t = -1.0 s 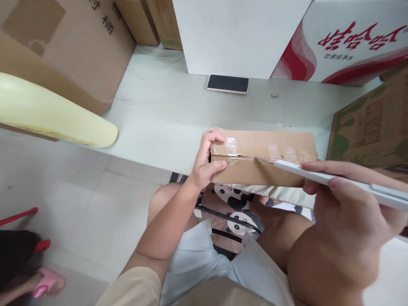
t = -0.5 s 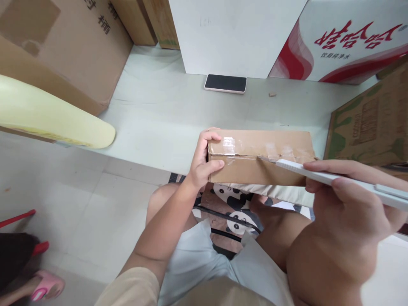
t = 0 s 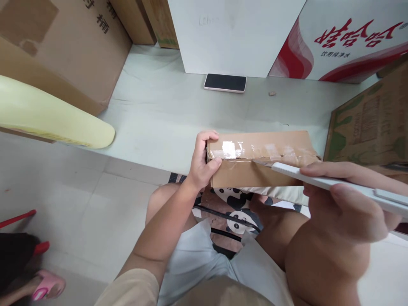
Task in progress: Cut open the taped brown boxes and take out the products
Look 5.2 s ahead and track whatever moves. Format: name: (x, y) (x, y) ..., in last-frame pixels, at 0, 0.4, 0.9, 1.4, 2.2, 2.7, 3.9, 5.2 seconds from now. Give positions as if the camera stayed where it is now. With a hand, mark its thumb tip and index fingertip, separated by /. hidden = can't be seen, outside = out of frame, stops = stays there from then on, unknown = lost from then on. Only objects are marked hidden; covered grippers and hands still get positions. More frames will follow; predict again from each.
white utility knife: (335, 184) (334, 183) (339, 183) (346, 188) (343, 184) (345, 177) (353, 172) (354, 172)
right hand: (326, 182)/(315, 174) (316, 179)/(304, 168) (298, 172)/(285, 172) (301, 171)/(297, 179) (309, 171)/(305, 175) (307, 166)/(302, 170) (316, 161)/(314, 165) (318, 160)/(318, 165)

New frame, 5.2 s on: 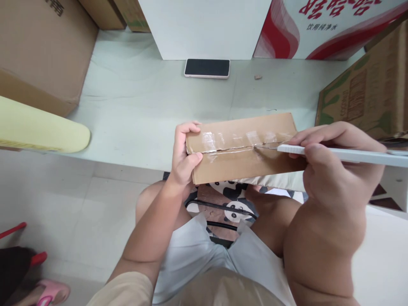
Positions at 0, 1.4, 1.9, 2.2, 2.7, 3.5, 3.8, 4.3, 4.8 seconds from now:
white utility knife: (338, 155) (356, 142) (362, 153) (356, 169) (368, 164) (380, 140) (375, 137) (374, 138) outside
left hand: (205, 159)/(197, 133) (204, 157)/(195, 133) (204, 157)/(194, 134) (205, 156)/(195, 133) (203, 157)/(194, 132) (200, 153)/(195, 133) (200, 154)/(194, 133) (193, 146)/(190, 125) (190, 133)/(189, 122)
right hand: (301, 145)/(302, 151) (296, 136)/(333, 139) (305, 142)/(332, 140) (294, 149)/(316, 153) (316, 146)/(341, 148) (344, 128)/(384, 137) (332, 130)/(365, 137) (329, 131)/(350, 133) (361, 153)/(369, 154)

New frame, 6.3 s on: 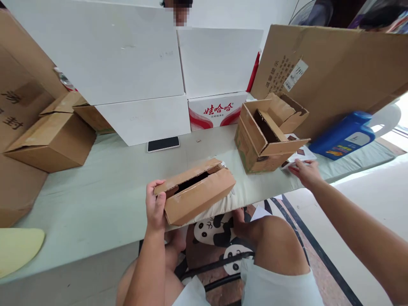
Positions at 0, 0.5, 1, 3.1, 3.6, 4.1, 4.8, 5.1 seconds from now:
narrow brown cardboard box: (195, 190) (194, 196) (199, 191) (206, 194) (210, 189) (204, 187) (195, 203) (195, 206)
open cardboard box with green print: (268, 133) (268, 133) (268, 133) hidden (268, 103) stops
left hand: (163, 192)/(161, 184) (160, 190)/(160, 186) (166, 195)/(165, 187) (168, 192)/(167, 187) (168, 202)/(167, 197) (152, 195)/(159, 198) (158, 198)/(170, 195) (159, 202)/(173, 195)

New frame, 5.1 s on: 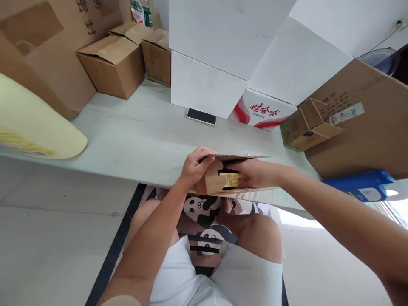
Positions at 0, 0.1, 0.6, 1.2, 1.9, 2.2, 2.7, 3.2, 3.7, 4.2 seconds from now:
narrow brown cardboard box: (228, 177) (225, 175) (233, 153) (241, 143) (234, 143) stops
yellow snack box: (231, 179) (232, 180) (247, 150) (256, 128) (335, 138) (234, 256) (270, 273) (273, 113) (309, 185) (302, 168)
left hand: (216, 157)/(216, 159) (216, 157)/(217, 160) (205, 149)/(204, 142) (204, 149)/(206, 145) (206, 150)/(206, 146) (215, 164)/(213, 161) (246, 264)/(233, 248) (260, 105)/(255, 124) (228, 187)/(220, 195) (254, 185)/(245, 189)
right hand: (236, 184)/(223, 173) (236, 189)/(224, 175) (252, 159)/(247, 150) (260, 142)/(258, 127) (357, 165)/(353, 129) (252, 254)/(238, 226) (273, 250)/(269, 223) (275, 112)/(268, 117) (323, 195)/(308, 192) (287, 176)/(297, 172)

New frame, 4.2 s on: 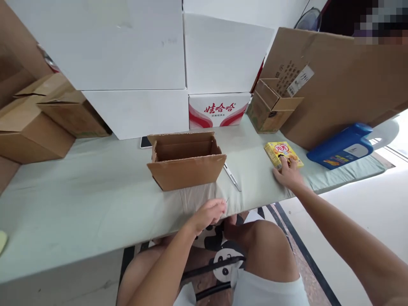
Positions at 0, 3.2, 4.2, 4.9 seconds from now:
narrow brown cardboard box: (187, 162) (290, 158) hidden hidden
yellow snack box: (282, 155) (269, 137) stops
taped cardboard box with green print: (76, 110) (76, 110) (69, 134) (77, 147)
left hand: (229, 206)/(223, 213) (184, 191)/(176, 204) (157, 193)/(142, 213) (138, 189)/(132, 210)
right hand: (273, 168)/(281, 158) (291, 175)/(301, 174) (71, 142)/(54, 131) (99, 160)/(83, 149)

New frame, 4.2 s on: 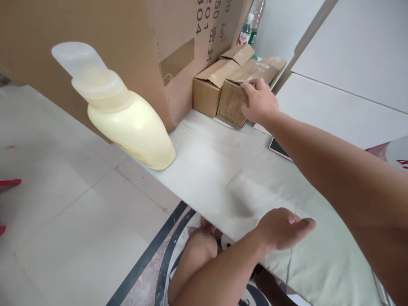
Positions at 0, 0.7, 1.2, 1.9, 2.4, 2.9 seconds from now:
taped cardboard box with green print: (240, 95) (250, 116) (369, 257) outside outside outside
left hand: (314, 224)/(285, 228) (298, 203)/(281, 218) (270, 187)/(269, 199) (351, 243)/(324, 195) (350, 238)/(328, 193) (356, 262)/(340, 211)
right hand: (242, 104)/(239, 88) (267, 140)/(262, 120) outside outside outside outside

